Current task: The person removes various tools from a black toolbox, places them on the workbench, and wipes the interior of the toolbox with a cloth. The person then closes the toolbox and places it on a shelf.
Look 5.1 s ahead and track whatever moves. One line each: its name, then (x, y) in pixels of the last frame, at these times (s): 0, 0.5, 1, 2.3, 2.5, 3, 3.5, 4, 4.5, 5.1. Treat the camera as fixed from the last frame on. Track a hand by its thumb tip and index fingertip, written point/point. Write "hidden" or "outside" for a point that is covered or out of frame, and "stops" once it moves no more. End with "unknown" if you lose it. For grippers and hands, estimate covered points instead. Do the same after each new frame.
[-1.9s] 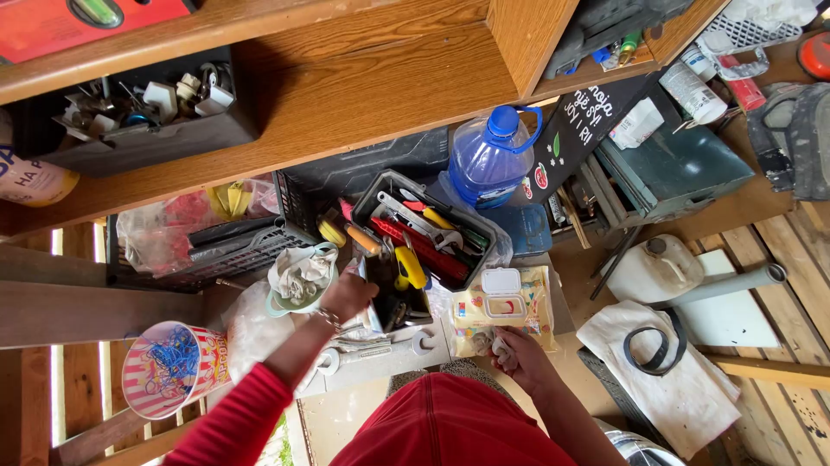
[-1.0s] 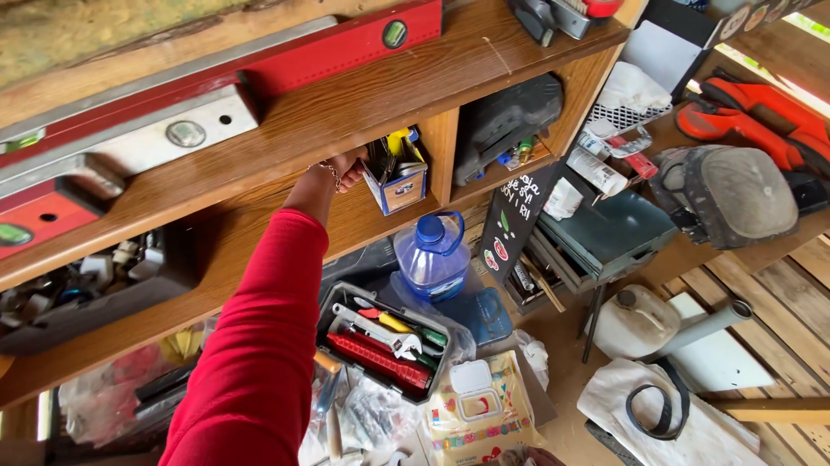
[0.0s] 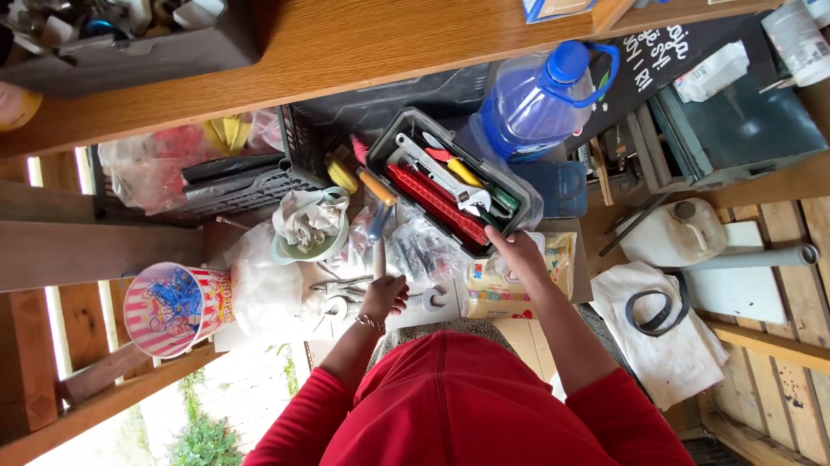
black plastic toolbox: (445, 184) (451, 184) (489, 208) (448, 240) stops
white cleaning wipe: hidden hidden hidden (506, 255) (494, 280) (408, 331) hidden hidden hidden hidden
large silver adjustable wrench: (444, 175) (444, 175) (444, 175) (431, 248) (402, 254) (346, 308) (349, 280) (336, 279) hidden hidden
long red ribbed plastic tool: (437, 205) (437, 205) (437, 205) (437, 205) (437, 205) (437, 205) (417, 272) (422, 251) (332, 310) (330, 282)
left hand: (404, 275)/(405, 285) (377, 151)/(370, 143) (392, 198)/(387, 194) (382, 302)/(381, 296) (376, 305)/(380, 301) (370, 315)/(368, 313) (375, 289)/(371, 285) (360, 299)/(353, 296) (355, 298)/(357, 299) (344, 264)/(336, 279)
right hand: (487, 234)/(503, 247) (493, 229)/(503, 245) (559, 239)/(568, 254) (478, 245)/(479, 237) (467, 267)/(466, 257) (389, 324)/(389, 311) (464, 258)/(466, 247) (477, 263)/(476, 245) (369, 310)/(371, 290) (459, 244)/(461, 229)

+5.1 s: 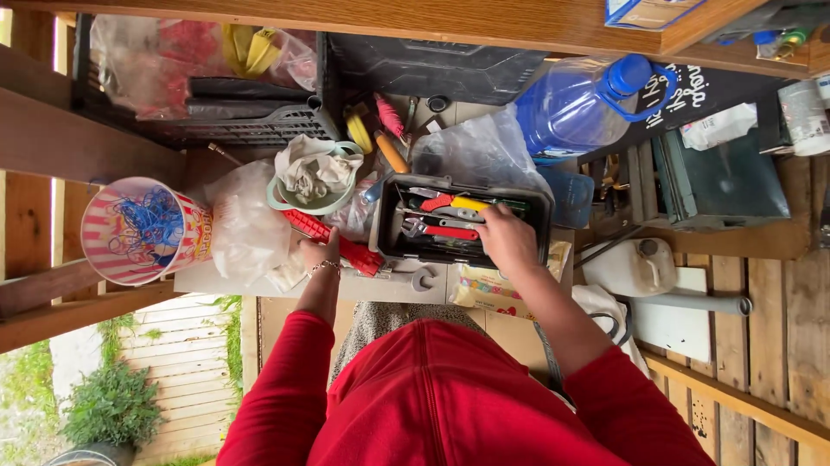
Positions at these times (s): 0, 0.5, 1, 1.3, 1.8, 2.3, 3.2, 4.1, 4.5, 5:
white cleaning wipe: hidden hidden (483, 222) (484, 195) (488, 250) (503, 260) (472, 230) (474, 257) (549, 265) (548, 245)
small red-handled key tool: (436, 202) (437, 205) (420, 216) (441, 215) (454, 241) (461, 248) (459, 233) (470, 215) (459, 199) (509, 199)
left hand: (340, 227)/(326, 241) (349, 254)/(338, 255) (426, 215)/(431, 218) (442, 227)/(439, 215) (460, 252)/(456, 240) (471, 267)/(467, 256) (469, 223)/(471, 217) (475, 224)/(474, 217) (456, 201)/(456, 191) (500, 193)/(504, 198)
right hand: (475, 229)/(480, 215) (451, 215)/(451, 207) (499, 201)/(486, 195) (497, 220)/(497, 178) (488, 241)/(488, 235) (518, 241)/(512, 245) (477, 248)/(481, 237) (488, 250)/(481, 244) (577, 239)/(547, 254) (575, 243)/(564, 241)

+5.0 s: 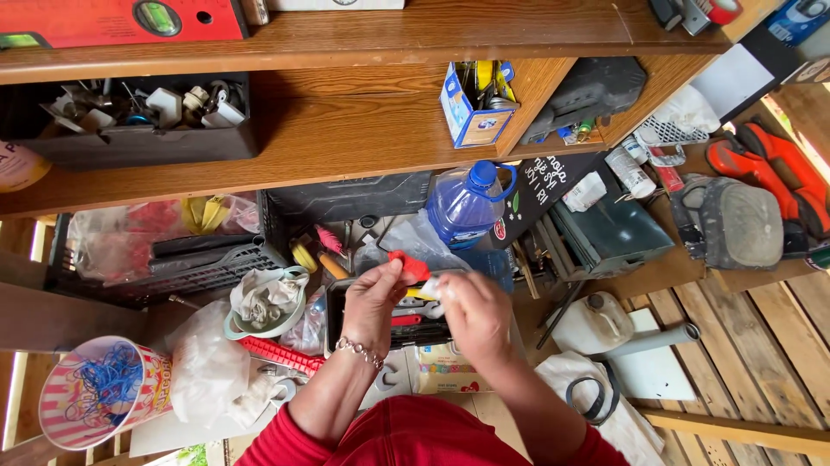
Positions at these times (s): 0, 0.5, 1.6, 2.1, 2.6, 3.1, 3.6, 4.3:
white cleaning wipe: (433, 289) (496, 103) (479, 207) (439, 251) (403, 290) (370, 325) (281, 382) hidden
small red-handled key tool: (409, 268) (486, 92) hidden hidden hidden hidden hidden hidden
red-handled adjustable wrench: (405, 320) (405, 320) (405, 320) (405, 320) (378, 322) (322, 313) (226, 367) (339, 388)
left hand: (397, 264)/(403, 267) (369, 334)/(379, 331) (311, 370)/(316, 375) (332, 370)/(335, 373) (319, 385)/(323, 387) (311, 381)/(317, 379) (264, 366)/(269, 367) (343, 415)/(348, 419)
right hand: (449, 282)/(445, 284) (509, 95)/(503, 94) (476, 204)/(489, 204) (411, 327)/(407, 305) (413, 319)/(408, 307) (378, 319)/(378, 313) (280, 365)/(290, 379) (410, 378)/(415, 385)

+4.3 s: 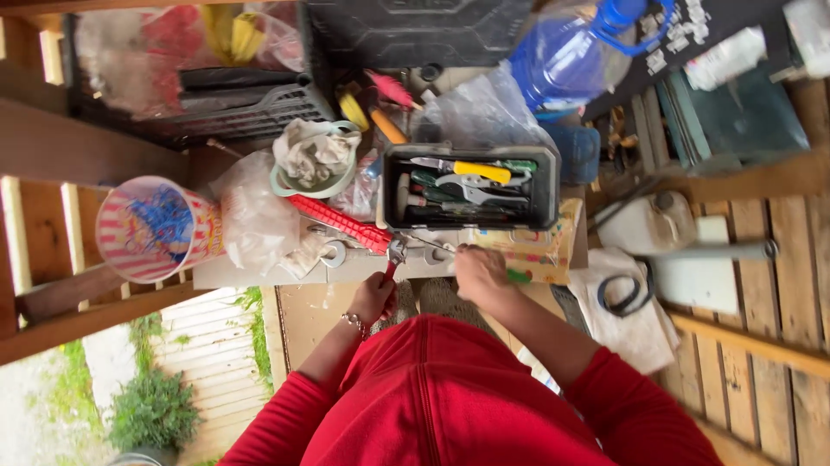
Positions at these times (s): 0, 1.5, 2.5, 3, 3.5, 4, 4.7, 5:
white cleaning wipe: hidden hidden hidden (422, 223) (522, 183) (481, 195) (403, 217) (467, 200)
red-handled adjustable wrench: (392, 265) (295, 178) (308, 180) stops
bright green-handled screwdriver: (486, 263) (236, 152) (349, 154) stops
yellow-handled knife: (473, 170) (473, 170) (466, 174) (385, 207) (340, 171) stops
gray pruning shears: (477, 190) (477, 190) (477, 190) (477, 190) (477, 190) (476, 182) (358, 188) (334, 170)
left hand: (390, 287)/(394, 290) (322, 189)/(316, 181) (366, 232)/(363, 223) (387, 204)/(395, 200) (339, 180)/(328, 177) (357, 219)/(353, 210) (364, 200)/(362, 209) (330, 185)/(327, 186)
right hand: (464, 264)/(468, 272) (315, 176)/(328, 170) (483, 186)/(486, 169) (414, 220)/(416, 203) (517, 179)/(515, 168) (498, 207)/(495, 176) (401, 220)/(401, 181) (463, 201)/(462, 177)

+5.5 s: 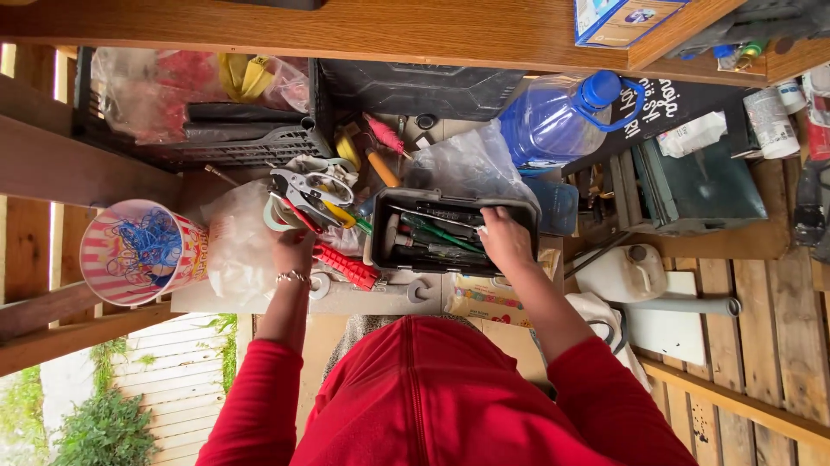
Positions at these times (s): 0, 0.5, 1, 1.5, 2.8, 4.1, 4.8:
white cleaning wipe: (481, 230) (481, 237) (481, 244) (463, 226) (388, 224) (454, 187) (384, 256)
flat black metal blade: hidden hidden (446, 229) (429, 243) (407, 215) (420, 247) (415, 197)
left hand: (317, 234)/(311, 231) (334, 271)/(333, 266) (397, 245)/(398, 237) (371, 250)/(376, 248) (362, 244)/(405, 268) (409, 273)/(413, 229) (336, 223)/(397, 201)
right hand: (481, 232)/(482, 212) (478, 220)/(475, 214) (468, 235)/(468, 231) (467, 224)/(467, 212) (396, 242)/(393, 234) (462, 203)/(448, 197) (390, 270)/(371, 260)

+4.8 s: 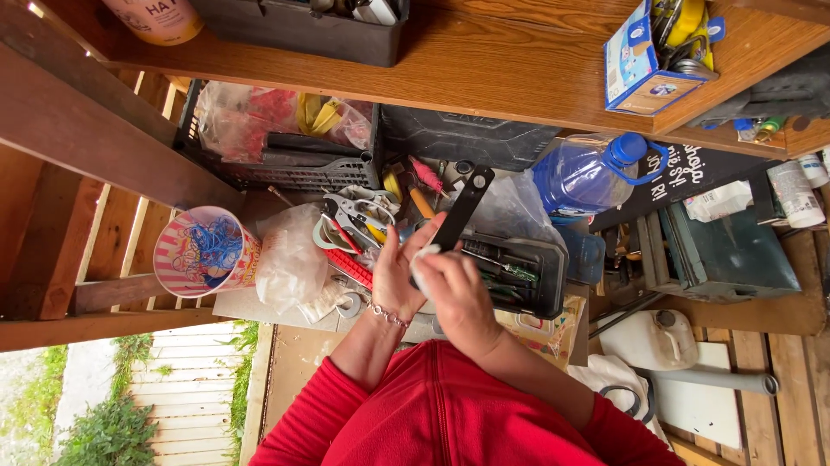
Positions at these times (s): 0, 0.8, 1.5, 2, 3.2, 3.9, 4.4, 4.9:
white cleaning wipe: (427, 263) (480, 321) (545, 319) hidden hidden hidden hidden hidden
flat black metal blade: (455, 220) (331, 35) hidden hidden hidden hidden hidden hidden
long screwdriver with dark green handle: (499, 265) (499, 265) (499, 265) (490, 258) (344, 264) (321, 250) (318, 244) hidden
bunch of green plastic ties: hidden (463, 261) (463, 261) (463, 261) (463, 261) (455, 255) (448, 245) (364, 268)
left hand: (387, 231)/(441, 220) (345, 23)/(325, 31) (390, 12)/outside (394, 184)/(395, 173) (381, 282)/(379, 287) (369, 275)/(365, 271) (385, 290)/(386, 286) (367, 257)/(365, 256)
right hand: (430, 278)/(415, 264) (500, 308)/(479, 301) (570, 316)/(555, 301) (516, 275)/(517, 256) (391, 301)/(391, 289) (463, 275)/(464, 251) (451, 270)/(454, 243) (404, 309)/(378, 279)

